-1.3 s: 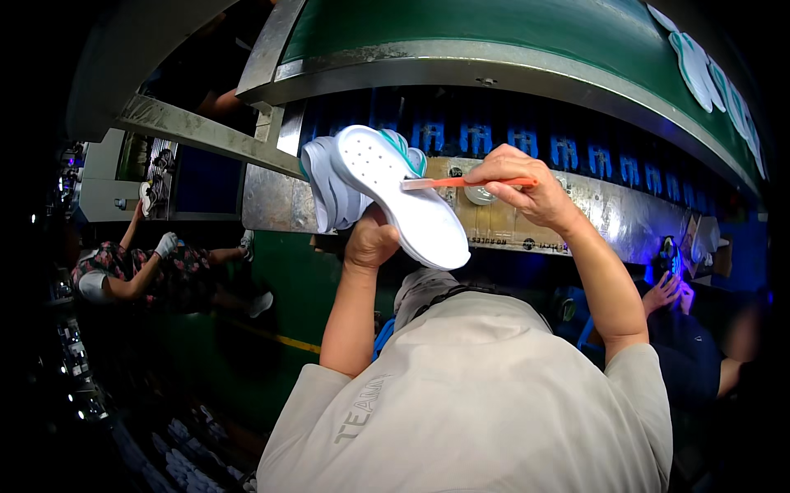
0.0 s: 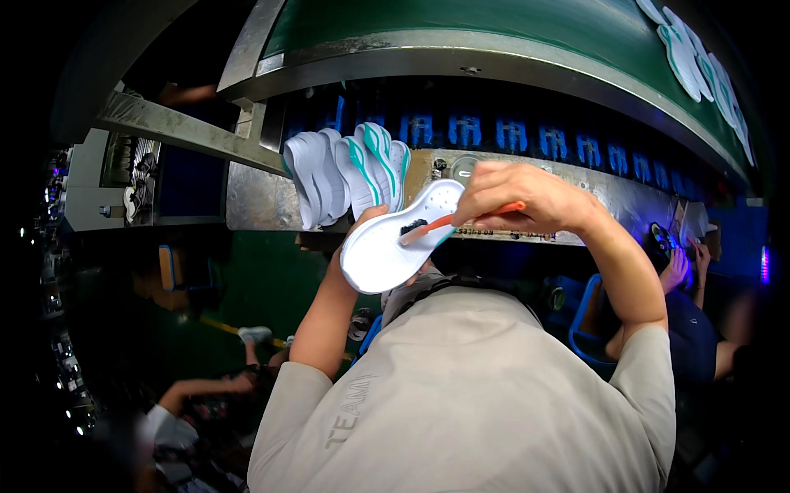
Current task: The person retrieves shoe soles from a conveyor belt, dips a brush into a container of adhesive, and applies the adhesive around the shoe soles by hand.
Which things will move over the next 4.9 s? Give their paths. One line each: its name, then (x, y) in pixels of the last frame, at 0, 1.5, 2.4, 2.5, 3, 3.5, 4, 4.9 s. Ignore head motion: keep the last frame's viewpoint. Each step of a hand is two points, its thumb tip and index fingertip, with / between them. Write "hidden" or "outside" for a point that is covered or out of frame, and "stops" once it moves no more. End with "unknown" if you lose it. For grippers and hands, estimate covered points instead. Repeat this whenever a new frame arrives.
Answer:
orange-handled brush: (454, 219) (578, 195) (495, 183) (494, 178) (496, 175) (483, 160) (472, 158) (463, 229)
white and teal shoe sole: (401, 239) outside hidden hidden hidden hidden hidden hidden
white and teal shoe sole: (302, 181) (302, 181) (298, 184) (296, 187) (370, 218) (396, 222) (399, 236) (383, 177)
left hand: (379, 205)/(432, 226) outside (316, 186)/(286, 186) (313, 186)/(287, 184) (355, 234)/(379, 188) (365, 204)/(421, 205) (363, 218)/(425, 217) (380, 213)/(370, 153)
right hand: (475, 227)/(459, 217) (601, 209)/(587, 197) (502, 182)/(498, 180) (497, 177)/(498, 175) (503, 178)/(502, 175) (498, 165)/(484, 161) (489, 163)/(477, 158) (479, 216)/(458, 229)

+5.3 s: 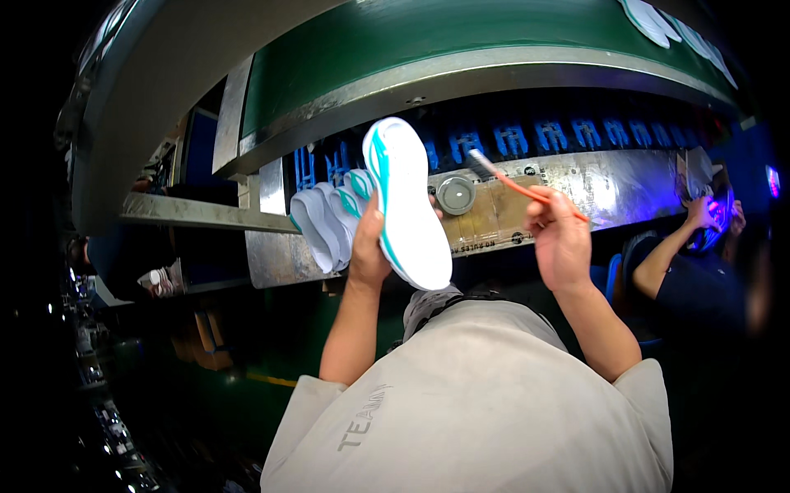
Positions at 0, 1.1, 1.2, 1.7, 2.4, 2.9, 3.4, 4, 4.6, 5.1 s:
orange-handled brush: (525, 190) (468, 194) (471, 193) (479, 191) (436, 206) (431, 230) (437, 263) (456, 199) (521, 202) (473, 192)
white and teal shoe sole: (312, 228) (308, 229) (309, 231) (335, 254) (391, 281) (370, 231) (336, 219) (369, 200) hidden hidden
left hand: (374, 207)/(404, 172) (331, 234)/(311, 235) (326, 237)/(301, 239) (330, 260)/(343, 225) (372, 252)/(423, 264) (348, 224)/(384, 207) (325, 221)/(344, 195) (349, 206)/(367, 179) (312, 26)/(317, 23) (357, 221)/(344, 236)
right hand: (554, 197)/(531, 192) (467, 196)/(469, 194) (467, 194)/(468, 193) (482, 192)/(476, 186) (447, 208)/(436, 207) (446, 231)/(436, 229) (445, 256)/(439, 264) (487, 192)/(464, 196) (542, 206)/(524, 199) (481, 192)/(480, 192)

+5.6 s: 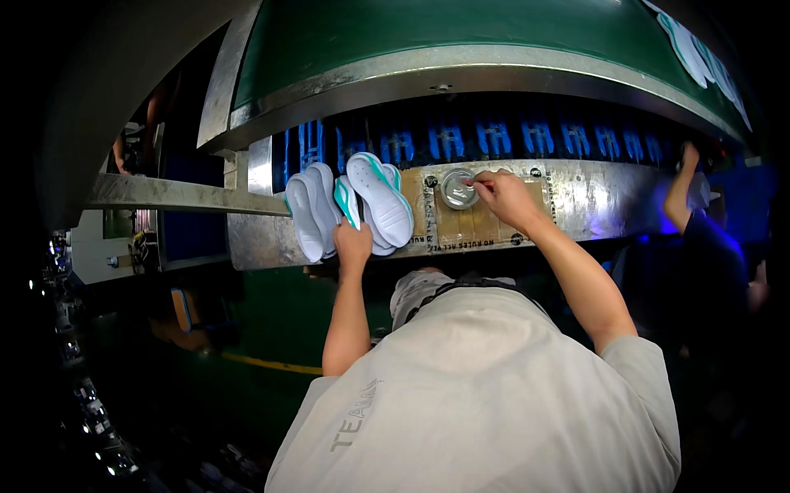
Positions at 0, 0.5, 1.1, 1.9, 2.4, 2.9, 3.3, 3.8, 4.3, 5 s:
orange-handled brush: (478, 182) (487, 200) (473, 185) (415, 208) (450, 236) (435, 209) (431, 243) (463, 181) (483, 183) (520, 199)
white and teal shoe sole: (348, 203) (366, 237) (370, 256) (370, 230) (344, 193) (370, 198) (386, 254) (366, 260) (390, 238) (320, 102)
left hand: (367, 228)/(358, 227) (365, 249)/(352, 250) (357, 268)/(370, 258) (358, 265)/(385, 221) (364, 234)/(348, 178) (371, 231)/(370, 187) (355, 231)/(404, 232) (331, 242)/(392, 245) (359, 231)/(401, 222) (363, 80)/(393, 82)
right hand: (475, 185)/(475, 182) (489, 200)/(487, 197) (482, 196)/(480, 188) (436, 218)/(424, 210) (463, 225)/(450, 235) (454, 193)/(433, 208) (454, 249)/(433, 244) (482, 188)/(470, 182) (506, 182)/(490, 181) (540, 204)/(526, 198)

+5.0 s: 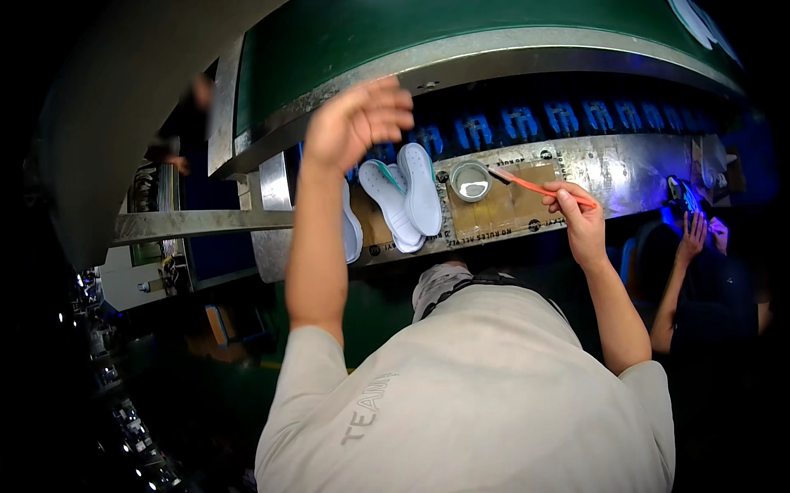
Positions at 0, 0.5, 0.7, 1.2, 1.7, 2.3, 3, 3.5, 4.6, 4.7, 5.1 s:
orange-handled brush: (539, 189) (495, 180) (490, 181) (497, 181) (470, 183) (481, 231) (462, 237) (488, 171) (559, 195) (559, 199) (544, 195)
white and teal shoe sole: (329, 118) (272, 43) (272, 43) hidden hidden hidden hidden hidden hidden hidden hidden
white and teal shoe sole: (421, 189) (416, 190) (421, 199) (431, 211) (414, 206) (386, 181) (420, 250) (398, 252) hidden hidden hidden
left hand: (362, 90)/(394, 87) (421, 208)/(405, 208) (413, 219)/(410, 219) (415, 219)/(446, 209) (413, 242)/(432, 196) (419, 229)/(400, 177) (392, 223)/(442, 226) (358, 221)/(419, 223) (241, 6)/outside outside (294, 16)/(279, 23)
right hand: (560, 193)/(545, 187) (500, 182)/(498, 177) (491, 180)/(491, 177) (501, 183)/(498, 180) (491, 189)/(478, 183) (495, 219)/(482, 229) (484, 240)/(466, 233) (505, 177)/(493, 172) (581, 203)/(567, 194) (579, 206)/(566, 198) (565, 203)/(552, 196)

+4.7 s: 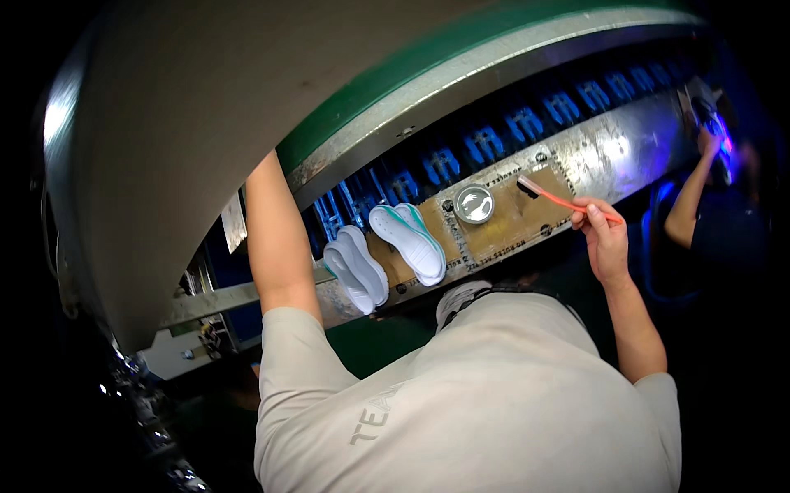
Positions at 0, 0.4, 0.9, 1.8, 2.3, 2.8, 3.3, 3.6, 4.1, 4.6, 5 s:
orange-handled brush: (568, 205) (553, 204) (566, 205) (552, 215) (549, 205) (537, 218) (544, 225) (543, 217) (541, 203) (538, 187) (534, 188)
white and teal shoe sole: hidden hidden hidden outside (249, 67) (208, 80) (198, 76) (200, 79) (202, 72) (176, 57) hidden
left hand: (251, 64)/(248, 70) (261, 88)/(251, 96) (233, 89)/(237, 83) (395, 2)/outside (263, 79)/(251, 72) (203, 105)/(190, 101) (200, 88)/(180, 84) (198, 84)/(191, 87) (208, 74)/(193, 74) (174, 65)/(172, 68) outside
right hand: (589, 206)/(574, 201) (575, 206)/(561, 202) (589, 211)/(575, 205) (569, 218)/(557, 215) (566, 208)/(554, 205) (547, 239)/(544, 227) (542, 216)/(541, 205) (534, 203)/(534, 194) (536, 205)/(536, 195) (530, 203)/(531, 193) (529, 208)/(530, 195)

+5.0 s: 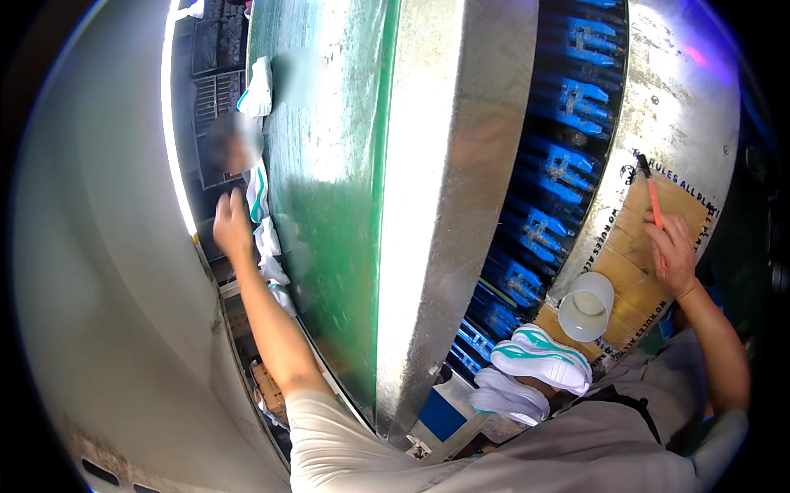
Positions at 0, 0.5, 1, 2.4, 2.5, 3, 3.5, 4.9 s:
orange-handled brush: (654, 207) (649, 200) (649, 193) (601, 306) (592, 313) (583, 316) (589, 335) (563, 483)
white and teal shoe sole: (506, 407) (506, 407) (506, 407) (515, 377) (517, 377) (515, 411) (525, 433) (475, 442)
white and teal shoe sole: (257, 194) (249, 225) (248, 221) hidden hidden hidden hidden hidden
white and teal shoe sole: (257, 89) (257, 89) (252, 133) hidden hidden hidden hidden hidden
left hand: (238, 192)/(234, 193) (267, 232)/(251, 227) (268, 130)/(271, 127) (510, 380)/(501, 385) (511, 382)/(504, 384) (506, 432)/(504, 410) (489, 467)/(511, 426) (453, 492)/(451, 430)
right hand: (661, 241)/(655, 227) (657, 243)/(651, 227) (656, 232)/(645, 216) (611, 309)/(606, 290) (599, 316)/(596, 300) (587, 325)/(585, 310) (596, 343)/(584, 331) (576, 487)/(566, 480)

